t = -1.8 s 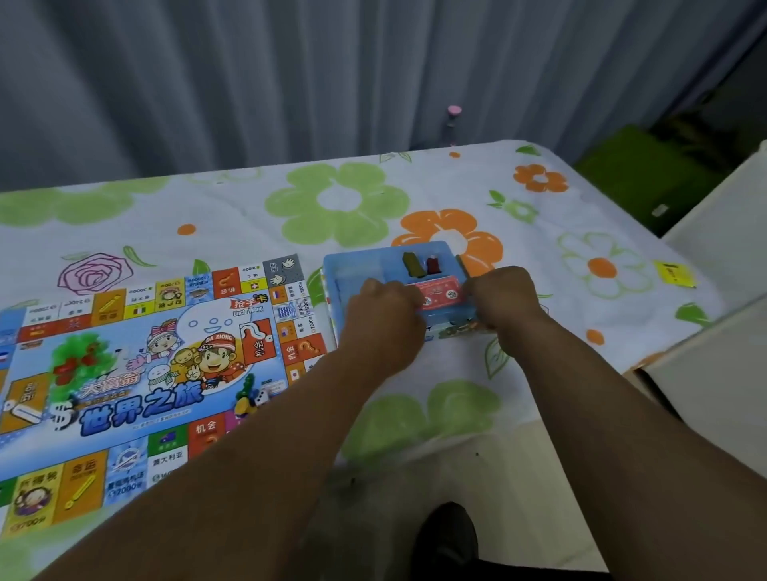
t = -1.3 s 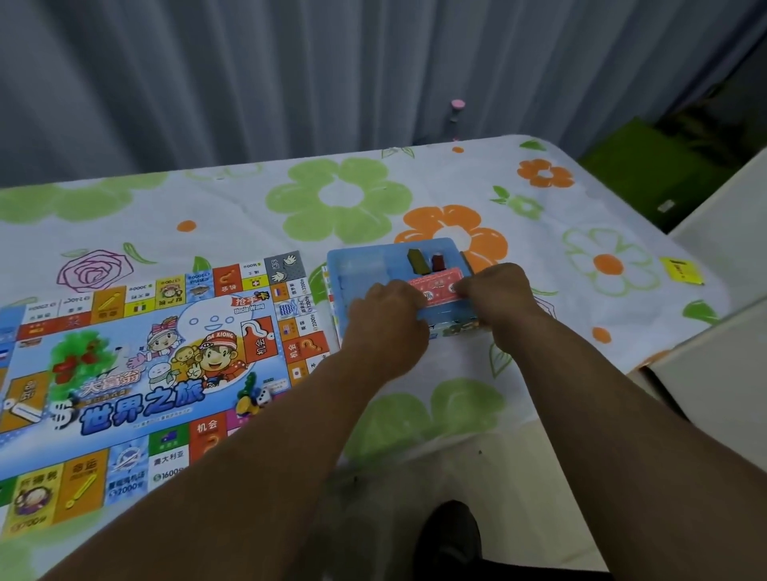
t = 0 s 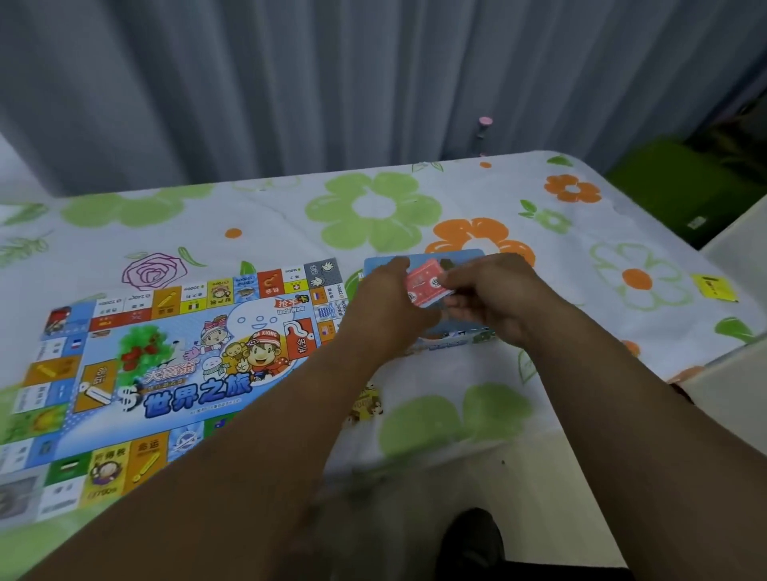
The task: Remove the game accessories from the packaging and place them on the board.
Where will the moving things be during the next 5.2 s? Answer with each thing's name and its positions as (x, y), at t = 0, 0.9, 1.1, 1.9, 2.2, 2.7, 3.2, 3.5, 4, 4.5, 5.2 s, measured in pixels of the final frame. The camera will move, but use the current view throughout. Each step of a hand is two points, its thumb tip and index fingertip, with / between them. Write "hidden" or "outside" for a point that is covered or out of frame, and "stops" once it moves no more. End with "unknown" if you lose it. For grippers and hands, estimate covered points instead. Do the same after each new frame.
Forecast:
red card stack: (425, 284) (237, 346) (182, 362) (151, 410) (164, 411) (171, 415) (177, 412) stops
green card stack: hidden (474, 299) (474, 299) (474, 299) (474, 299) (474, 299) (474, 299) (474, 299) (468, 299) (462, 300) (453, 300)
left hand: (435, 311)/(414, 272) (255, 372)/(230, 358) (209, 388)/(179, 387) (150, 433)/(138, 427) (162, 432)/(148, 429) (167, 439)/(152, 433) (188, 415)/(152, 396) (247, 356)/(221, 312) (388, 303)/(368, 277) (451, 304)/(448, 290) (445, 308)/(442, 303)
right hand: (440, 281)/(443, 282) (263, 341)/(257, 340) (215, 357)/(209, 350) (189, 387)/(181, 382) (201, 379)/(189, 382) (194, 380)/(201, 384) (201, 361)/(223, 365) (265, 319)/(275, 328) (421, 286)/(427, 294) (478, 299)/(489, 287) (471, 290)/(480, 287)

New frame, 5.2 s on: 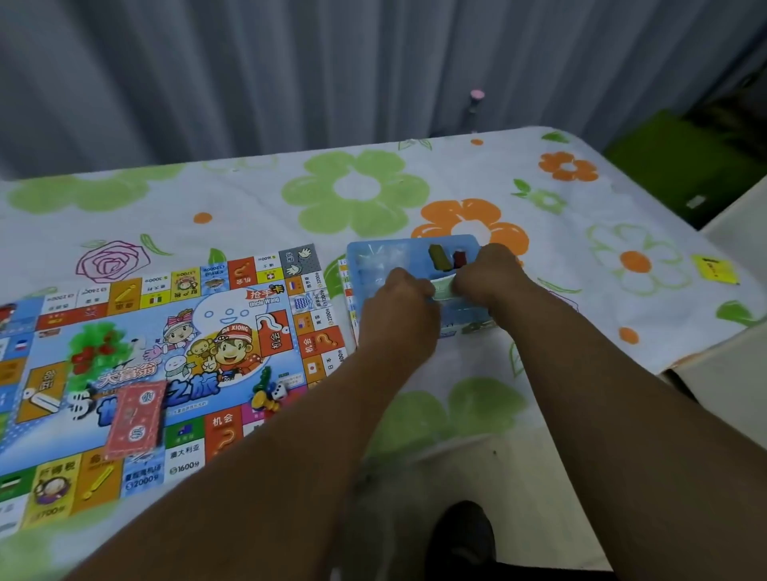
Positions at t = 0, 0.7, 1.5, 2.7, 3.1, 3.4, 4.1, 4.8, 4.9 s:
green card stack: (442, 287) (439, 288) (434, 263) (420, 271) (421, 271) (418, 268) (393, 265) (317, 286) (296, 295)
left hand: (433, 298)/(430, 292) (433, 296)/(431, 290) (435, 287)/(426, 260) (431, 284)/(416, 278) (430, 284)/(417, 277) (429, 280)/(414, 274) (398, 281)/(391, 269) (320, 306)/(311, 291) (300, 316)/(294, 300)
right hand: (461, 277)/(470, 274) (444, 266)/(461, 273) (426, 274)/(440, 270) (441, 297)/(456, 271) (442, 295)/(463, 273) (456, 283)/(474, 275) (412, 263)/(418, 251) (325, 270)/(317, 288) (303, 276)/(292, 296)

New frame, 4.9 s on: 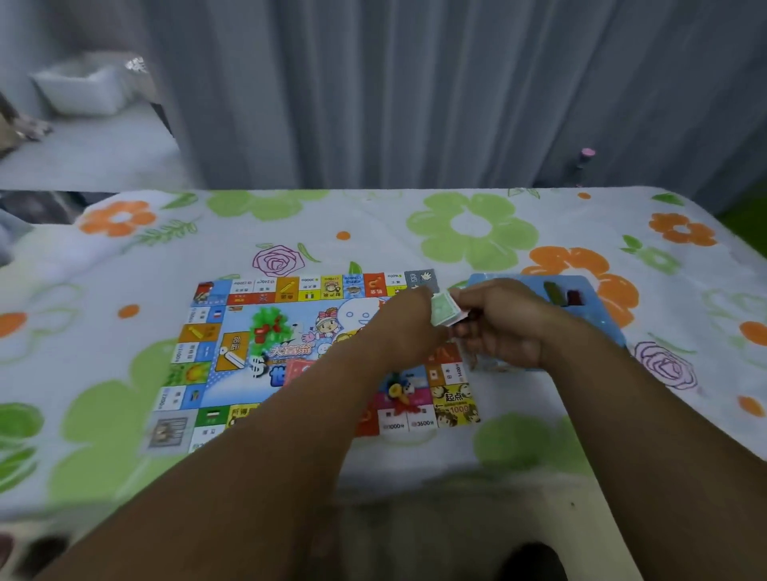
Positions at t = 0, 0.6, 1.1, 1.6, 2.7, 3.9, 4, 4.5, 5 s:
green card stack: (443, 309) (320, 325) (238, 362) (226, 397) (216, 394) stops
left hand: (444, 326)/(437, 313) (331, 340)/(314, 334) (234, 385)/(228, 390) (199, 418)/(203, 395) (224, 388)/(202, 371) (504, 322)/(507, 290) (508, 326)/(510, 287) (513, 327)/(502, 314) (514, 328)/(511, 302)
right hand: (448, 294)/(438, 309) (317, 324)/(323, 324) (244, 372)/(250, 367) (230, 383)/(241, 375) (234, 366)/(242, 369) (571, 290)/(567, 277) (566, 290)/(559, 276) (564, 307)/(563, 300) (570, 284)/(571, 282)

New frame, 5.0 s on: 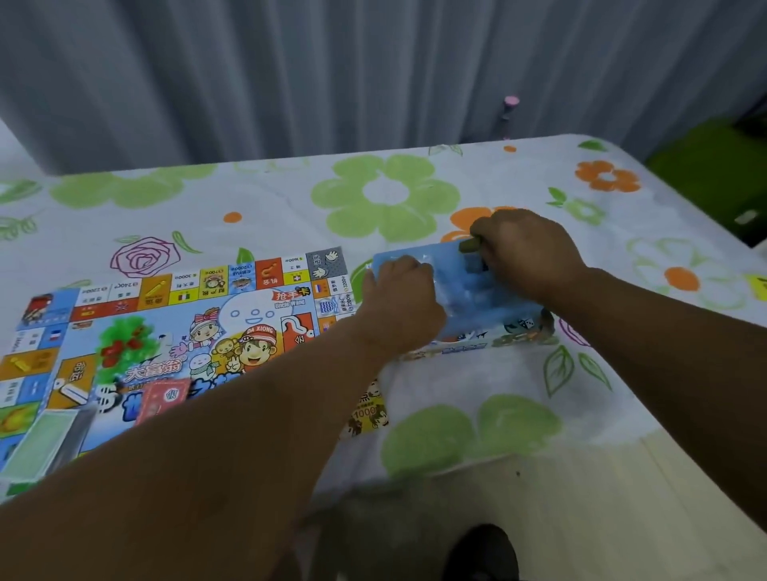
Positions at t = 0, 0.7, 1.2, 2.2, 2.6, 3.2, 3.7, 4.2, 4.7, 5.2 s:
olive yellow game pawn: (471, 244) (447, 264) (443, 280) (292, 313) (284, 315) (270, 319) (270, 319) (270, 319) hidden hidden
dark red game pawn: hidden (492, 260) (483, 266) (306, 311) (287, 323) (287, 323) (287, 323) (287, 323) hidden hidden
blue plastic tray: (459, 289) (461, 290) (459, 289) (454, 283) (454, 283) (444, 291) (459, 275) (594, 264) (604, 269) (589, 275)
illustrated cardboard game box: (467, 337) (467, 337) (467, 337) (467, 337) (467, 337) (467, 337) (467, 337) (445, 304) (439, 309) (435, 312)
left hand: (427, 308)/(425, 276) (442, 271)/(438, 263) (437, 288)/(435, 283) (266, 319)/(294, 298) (275, 318)/(278, 269) (371, 290)/(371, 243) (397, 282)/(391, 245) (498, 270)/(488, 256) (511, 271)/(499, 267) (515, 270)/(497, 263)
right hand: (487, 249)/(488, 247) (498, 255)/(516, 260) (475, 261)/(504, 257) (313, 307)/(319, 304) (306, 305)/(311, 307) (457, 272)/(471, 267) (476, 269)/(491, 252) (591, 264)/(613, 245) (586, 270)/(610, 248) (570, 281)/(591, 255)

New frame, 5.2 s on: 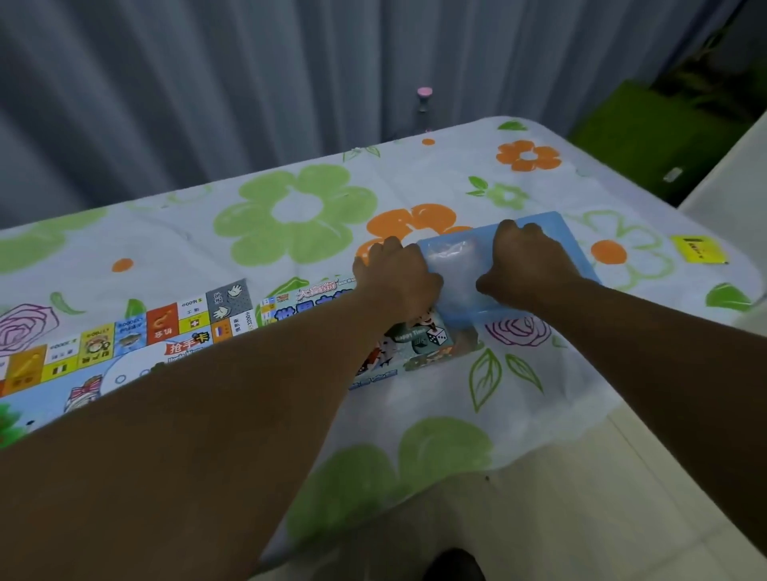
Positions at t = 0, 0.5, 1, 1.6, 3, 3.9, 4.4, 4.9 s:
blue plastic tray: (506, 267) (478, 282) (465, 298) (462, 319) hidden hidden hidden hidden
illustrated cardboard game box: (366, 329) (381, 333) (383, 336) (381, 338) (396, 292) (386, 308) stops
left hand: (427, 276)/(411, 269) (449, 271)/(422, 260) (446, 270)/(422, 265) (449, 270)/(428, 253) (368, 167)/(360, 193) (315, 177)/(322, 199) (313, 184)/(335, 167) (307, 184)/(326, 176)
right hand: (488, 277)/(505, 246) (453, 296)/(456, 282) (488, 281)/(479, 290) (473, 312)/(456, 305) (443, 159)/(439, 150) (483, 188)/(468, 188) (482, 189)/(470, 175) (479, 193)/(460, 187)

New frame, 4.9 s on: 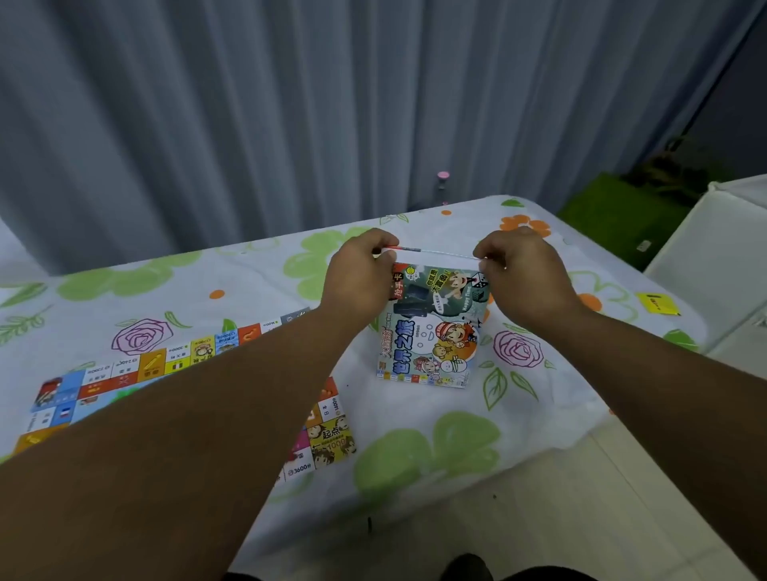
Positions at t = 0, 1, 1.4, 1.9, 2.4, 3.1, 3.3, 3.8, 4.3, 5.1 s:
illustrated cardboard game box: (433, 321) (431, 322) (427, 320) (435, 316) (443, 321) (429, 336) (426, 335) (434, 344) stops
left hand: (386, 246)/(396, 241) (398, 243)/(391, 260) (397, 247)/(389, 248) (388, 240)/(375, 242) (387, 328)/(385, 325) (394, 333)/(379, 330) (400, 336)/(380, 335) (376, 337)/(373, 341) (245, 360)/(227, 360) (4, 426)/outside
right hand: (489, 256)/(477, 252) (490, 265)/(467, 267) (437, 278)/(430, 269) (449, 260)/(447, 252) (487, 287)/(493, 285) (486, 329)/(488, 324) (479, 330)/(485, 325) (450, 313)/(469, 309) (349, 339)/(369, 338) (152, 370)/(180, 374)

